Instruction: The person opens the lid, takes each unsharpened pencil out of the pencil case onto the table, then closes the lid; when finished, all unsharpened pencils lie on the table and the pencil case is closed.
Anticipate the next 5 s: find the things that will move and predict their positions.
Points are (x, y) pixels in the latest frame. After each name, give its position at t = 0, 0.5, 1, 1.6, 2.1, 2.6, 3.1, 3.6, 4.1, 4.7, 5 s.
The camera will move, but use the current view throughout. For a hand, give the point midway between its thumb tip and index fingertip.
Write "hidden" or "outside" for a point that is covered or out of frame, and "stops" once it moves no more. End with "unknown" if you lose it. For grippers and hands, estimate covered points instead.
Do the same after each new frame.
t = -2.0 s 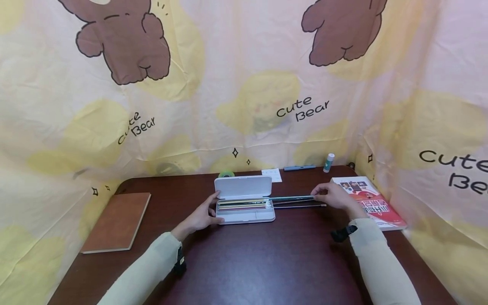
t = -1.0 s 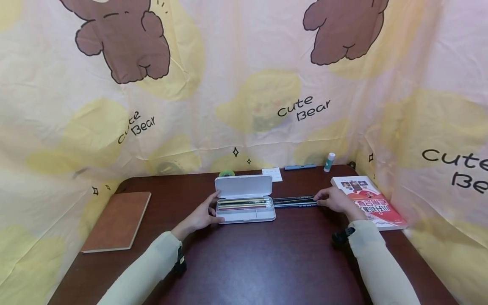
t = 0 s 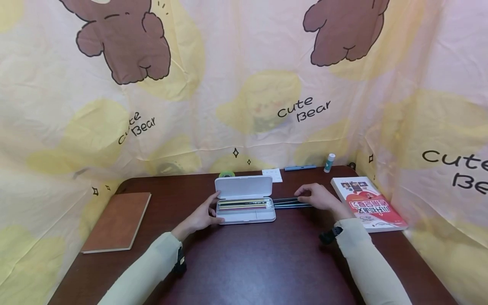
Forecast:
right hand: (301, 197) (282, 200) (270, 206) (268, 205) (268, 208) (267, 209) (268, 210) (268, 211) (267, 210) (268, 208) (275, 203)

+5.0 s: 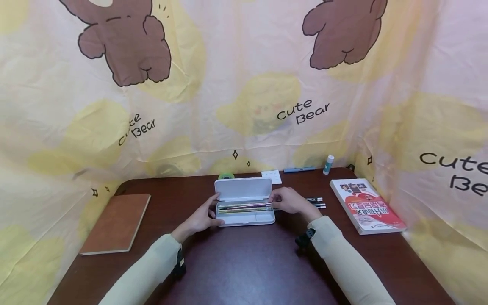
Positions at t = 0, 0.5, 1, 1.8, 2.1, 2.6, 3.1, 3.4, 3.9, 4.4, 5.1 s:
pink pencil: (249, 205) (268, 201) (289, 200) (298, 209) stops
right hand: (275, 205) (293, 200) (313, 200) (323, 209) (322, 210) (320, 208) (306, 201) (295, 201) (276, 206) (268, 209) (267, 212)

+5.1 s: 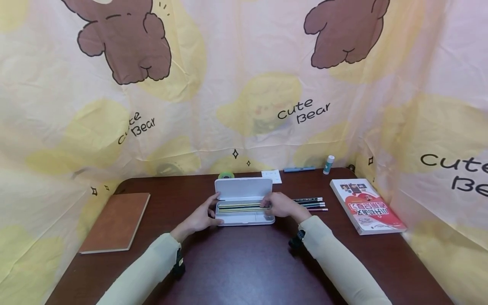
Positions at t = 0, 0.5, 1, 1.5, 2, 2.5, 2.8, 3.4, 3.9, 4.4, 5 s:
dark pencil: (242, 208) (242, 208) (242, 209) (242, 209) (243, 210) (244, 207) (250, 205) (270, 204) (290, 203) (299, 207) (301, 212)
right hand: (267, 212) (267, 212) (266, 212) (266, 213) (266, 212) (269, 208) (275, 205) (295, 202) (313, 203) (323, 208) (323, 212)

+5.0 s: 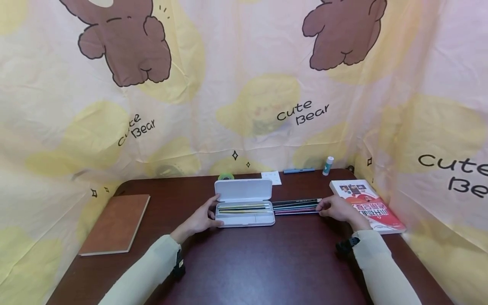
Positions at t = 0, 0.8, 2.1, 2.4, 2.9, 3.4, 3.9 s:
yellow pencil: (242, 210) (242, 210) (242, 210) (242, 211) (242, 211) (244, 210) (254, 206)
right hand: (323, 213) (309, 203) (268, 211) (267, 213) (267, 213) (269, 211) (279, 206)

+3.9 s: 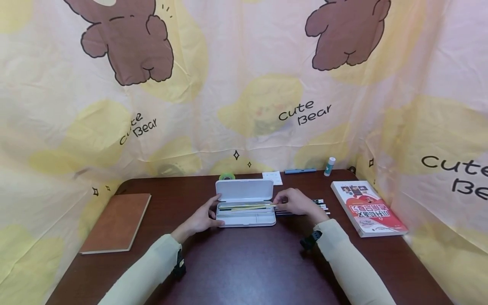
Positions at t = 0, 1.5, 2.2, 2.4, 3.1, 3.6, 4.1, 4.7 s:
yellow pencil: (255, 206) (302, 214) stops
right hand: (280, 206) (326, 215) (327, 213) (327, 213) (325, 211) (311, 205) (291, 205) (273, 209)

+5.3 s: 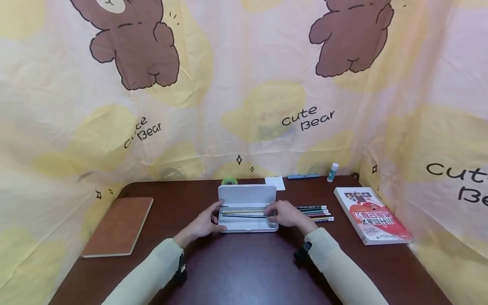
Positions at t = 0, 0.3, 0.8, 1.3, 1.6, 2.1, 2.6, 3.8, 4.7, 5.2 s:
dark green pencil: (246, 216) (247, 218) (247, 217) (247, 217) (248, 217) (254, 214) (281, 213) (306, 222) stops
right hand: (270, 219) (270, 220) (270, 219) (270, 219) (270, 218) (277, 213) (305, 212) (330, 221) (309, 212) (283, 214)

